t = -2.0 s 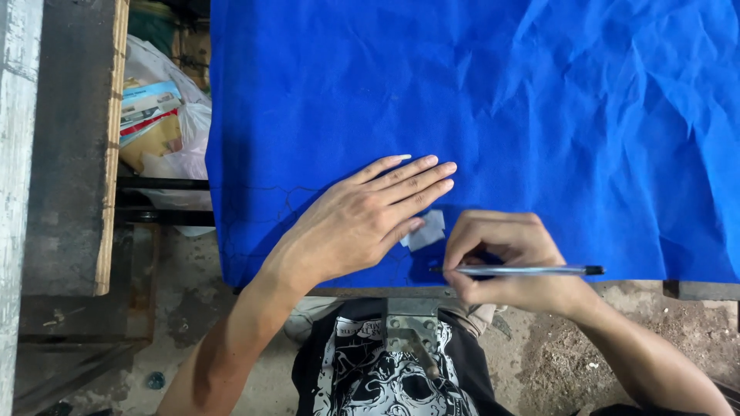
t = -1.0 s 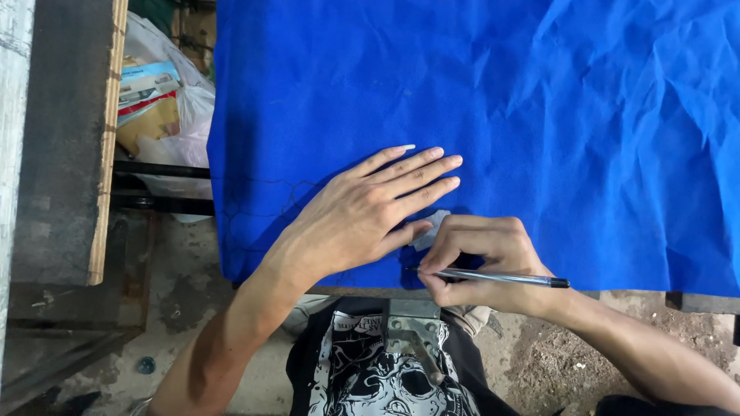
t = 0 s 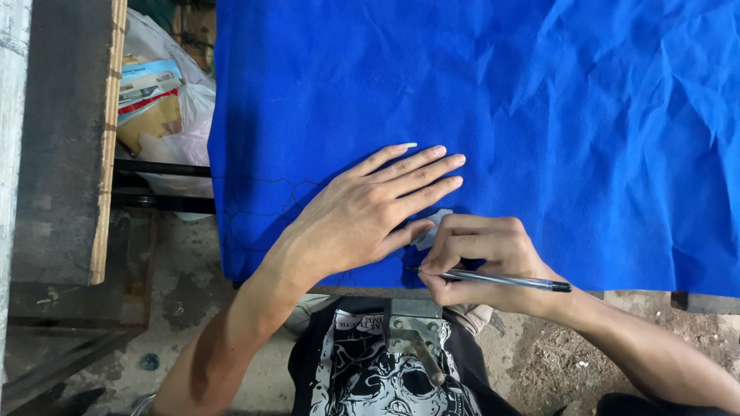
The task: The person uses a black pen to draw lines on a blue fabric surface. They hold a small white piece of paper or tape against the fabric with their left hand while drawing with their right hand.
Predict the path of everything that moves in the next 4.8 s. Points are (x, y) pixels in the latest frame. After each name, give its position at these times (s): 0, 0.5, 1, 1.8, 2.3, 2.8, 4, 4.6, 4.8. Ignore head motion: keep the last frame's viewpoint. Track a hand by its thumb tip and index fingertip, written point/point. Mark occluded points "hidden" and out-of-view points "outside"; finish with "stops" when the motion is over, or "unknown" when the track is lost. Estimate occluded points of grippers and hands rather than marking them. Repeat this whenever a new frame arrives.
clear ballpoint pen with black ends: (490, 278) (491, 279) (492, 276) (492, 280) (491, 281) (490, 278) (503, 267) (554, 251) (537, 254)
small white paper template: (432, 229) (432, 229) (432, 229) (432, 229) (432, 229) (432, 229) (432, 229) (432, 229) (435, 245)
right hand: (421, 272)/(438, 279) (420, 280)/(438, 285) (421, 281)/(443, 285) (420, 276)/(442, 283) (420, 279)/(441, 285) (420, 272)/(441, 280) (431, 270)/(448, 277) (490, 223)/(469, 216) (455, 257)/(460, 228)

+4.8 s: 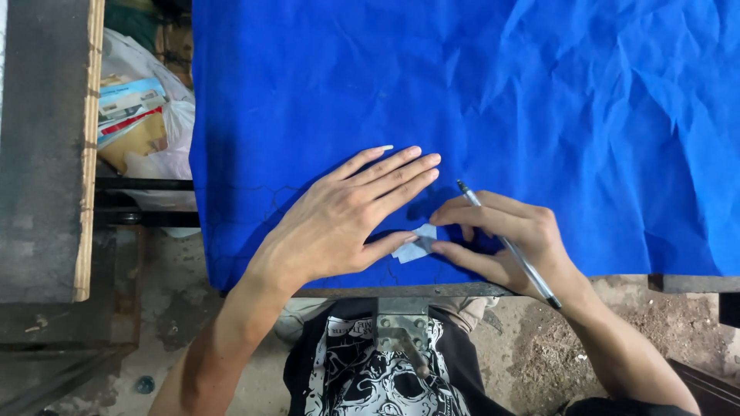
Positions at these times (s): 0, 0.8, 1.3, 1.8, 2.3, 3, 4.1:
left hand: (421, 238)/(439, 167) (420, 230)/(436, 161) (408, 201)/(432, 158) (399, 201)/(437, 166) (416, 236)/(439, 171) stops

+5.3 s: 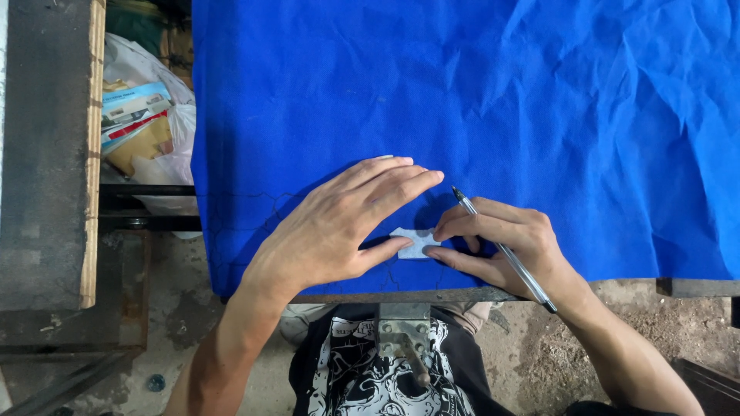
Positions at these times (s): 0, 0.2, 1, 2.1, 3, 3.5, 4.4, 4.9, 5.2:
left hand: (411, 243)/(438, 177) (411, 243)/(438, 178) (412, 243)/(439, 178) (380, 200)/(434, 171) (378, 199)/(434, 171) (374, 198)/(432, 168) (426, 233)/(449, 165) (428, 241)/(453, 171) (429, 241)/(454, 171)

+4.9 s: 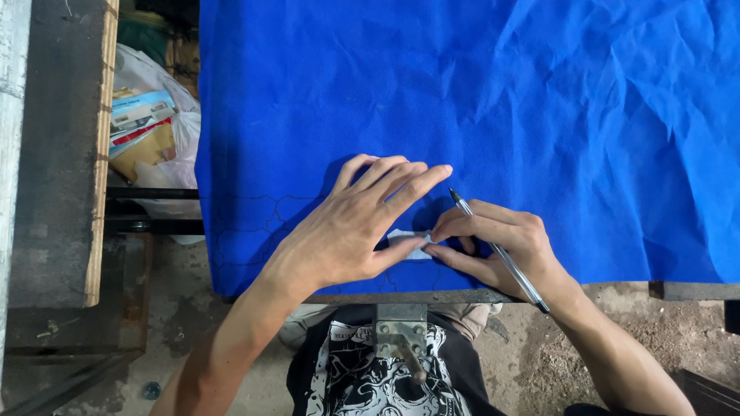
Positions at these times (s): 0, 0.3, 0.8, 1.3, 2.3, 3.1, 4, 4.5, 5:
clear ballpoint pen with black ends: (498, 250) (498, 249) (500, 249) (553, 247) (518, 252) (516, 257) stops
left hand: (424, 242)/(447, 173) (426, 242)/(449, 174) (426, 244)/(441, 192) (429, 237)/(428, 210) (421, 239)/(419, 241) stops
right hand: (427, 253)/(435, 240) (427, 251)/(433, 241) (428, 253)/(434, 237) (502, 221)/(485, 255) (446, 254)/(452, 254) (445, 254)/(459, 256) (441, 251)/(458, 258) (446, 251)/(460, 255) (443, 252)/(463, 260)

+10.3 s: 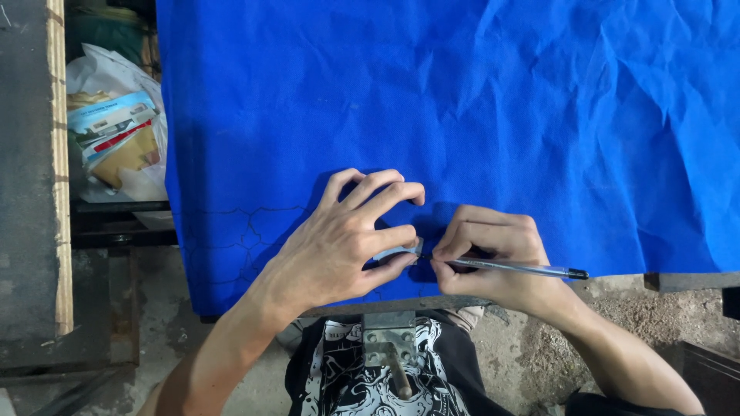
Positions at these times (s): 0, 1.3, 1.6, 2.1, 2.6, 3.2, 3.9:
clear ballpoint pen with black ends: (503, 266) (506, 262) (507, 265) (503, 267) (510, 258) (506, 262) (508, 242)
right hand: (432, 255)/(453, 266) (435, 244)/(457, 255) (433, 250)/(459, 264) (431, 253)/(455, 267) (437, 244)/(459, 252) (434, 245)/(457, 256) (431, 238)/(446, 241)

